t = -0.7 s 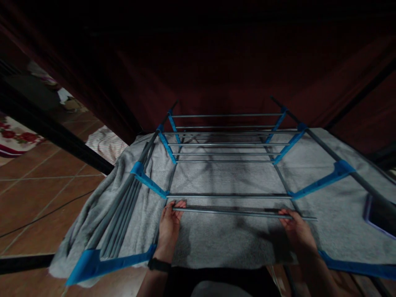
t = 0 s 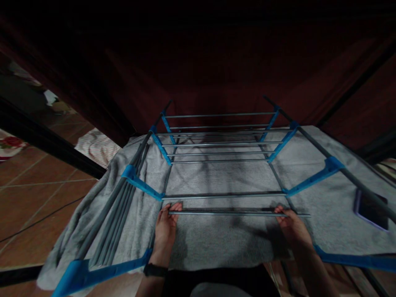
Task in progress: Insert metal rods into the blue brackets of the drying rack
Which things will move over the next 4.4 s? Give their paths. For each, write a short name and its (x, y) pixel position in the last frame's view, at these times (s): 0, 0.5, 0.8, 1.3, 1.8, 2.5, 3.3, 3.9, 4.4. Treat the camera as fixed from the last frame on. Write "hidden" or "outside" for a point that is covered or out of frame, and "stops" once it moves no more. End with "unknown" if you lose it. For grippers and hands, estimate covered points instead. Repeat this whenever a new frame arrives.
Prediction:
gray metal rod: (237, 214) (236, 214) (232, 213) (230, 211) (228, 208) (226, 208) (225, 205) (224, 205) (222, 205)

